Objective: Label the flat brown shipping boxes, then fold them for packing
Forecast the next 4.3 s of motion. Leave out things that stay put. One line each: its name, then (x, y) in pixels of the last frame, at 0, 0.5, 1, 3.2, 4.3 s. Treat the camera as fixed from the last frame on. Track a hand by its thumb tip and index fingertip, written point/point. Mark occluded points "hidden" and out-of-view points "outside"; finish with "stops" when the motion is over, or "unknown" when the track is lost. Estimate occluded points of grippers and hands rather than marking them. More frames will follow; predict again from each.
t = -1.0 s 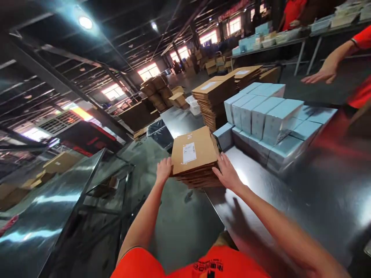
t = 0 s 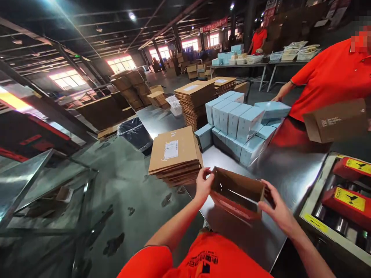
brown cardboard shipping box: (238, 195) (239, 201) (240, 196) (238, 212) (238, 208)
left hand: (214, 176)/(215, 171) (225, 186)/(219, 174) (216, 203)/(216, 186) unknown
right hand: (256, 197)/(262, 179) (265, 207)/(254, 201) (246, 186)/(244, 180) (273, 217)/(272, 193) (263, 208)/(258, 199)

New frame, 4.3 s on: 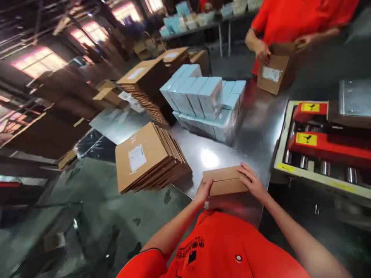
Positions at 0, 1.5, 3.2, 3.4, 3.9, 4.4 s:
brown cardboard shipping box: (139, 157) (141, 150) (209, 174) (203, 174) (209, 174) (213, 181)
light blue product box: (211, 97) (211, 97) (211, 97) (211, 97) (215, 97) (228, 156)
left hand: (212, 177)/(208, 175) (124, 175)/(126, 174) (196, 192)/(191, 173) (184, 162)/(188, 156) (190, 166)/(191, 162) (192, 162)/(195, 160)
right hand: (244, 175)/(240, 168) (164, 160)/(164, 149) unknown

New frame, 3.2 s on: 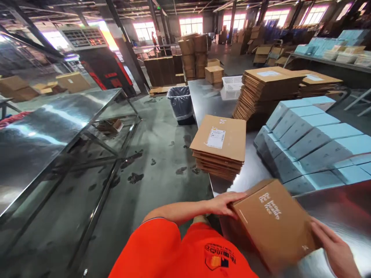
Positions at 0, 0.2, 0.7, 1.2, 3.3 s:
brown cardboard shipping box: (275, 222) (262, 213) (273, 221) (269, 231) (370, 244)
light blue product box: (330, 147) (330, 147) (344, 160) (306, 229) hidden
left hand: (241, 217)/(246, 196) (249, 182)/(254, 179) (249, 189)/(254, 188) (256, 189)/(258, 189) (365, 225)/(339, 220)

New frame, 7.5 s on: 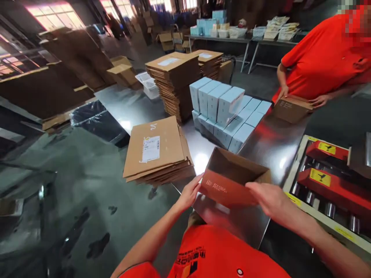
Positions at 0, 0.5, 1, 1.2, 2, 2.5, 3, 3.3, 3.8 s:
brown cardboard shipping box: (233, 181) (228, 211) (241, 196) (243, 190) (250, 188) (259, 154) (333, 159) hidden hidden
light blue product box: (241, 137) (241, 137) (265, 144) (261, 160) hidden hidden hidden hidden hidden
left hand: (201, 184)/(203, 175) (203, 191)/(204, 177) (219, 169)/(220, 161) (228, 159)/(230, 155) (247, 181)/(244, 165) (251, 147)/(246, 150) (326, 162)/(319, 158) (248, 148)/(248, 139) unknown
right hand: (248, 191)/(240, 189) (242, 140)/(237, 132) (268, 155)/(282, 141) (281, 188)/(297, 165) (273, 190)/(257, 185) (253, 189)/(253, 182) (250, 192)/(249, 184) (244, 180)/(243, 174) (176, 169)/(179, 155)

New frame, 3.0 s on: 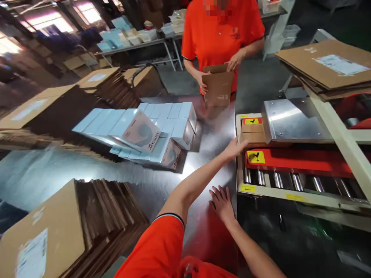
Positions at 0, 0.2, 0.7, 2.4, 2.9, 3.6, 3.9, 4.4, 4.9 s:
brown cardboard shipping box: (39, 236) (39, 236) (36, 239) (183, 248) (163, 227) (174, 207) (175, 209) (177, 212) (175, 208)
light blue product box: hidden hidden hidden hidden hidden (133, 173) (162, 216) hidden hidden
left hand: (249, 141)/(246, 137) (150, 187)/(153, 171) unknown
right hand: (212, 201)/(209, 192) (198, 196)/(196, 187) (71, 272)/(82, 237) (181, 202)/(189, 200) (146, 220)/(141, 215) (140, 204)/(153, 160) (185, 215)/(188, 180) (187, 200)/(181, 198) (192, 202)/(187, 193)

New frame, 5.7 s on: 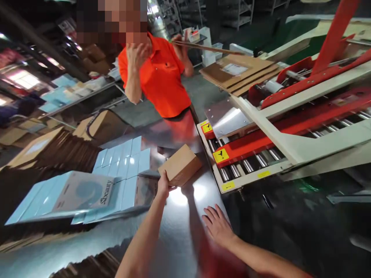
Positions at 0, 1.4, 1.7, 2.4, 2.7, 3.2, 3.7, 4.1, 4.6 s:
brown cardboard shipping box: hidden outside outside (151, 261) (162, 262) (190, 277) outside (159, 270) (175, 257)
light blue product box: (142, 162) (142, 162) (142, 162) (142, 162) (142, 162) (142, 162) (142, 162) (134, 189) (153, 269)
right hand: (204, 226)/(201, 216) outside outside (139, 267)/(146, 218) (160, 270)/(157, 231) (164, 237)/(175, 231) outside (128, 203)/(120, 199) (170, 268)/(166, 222)

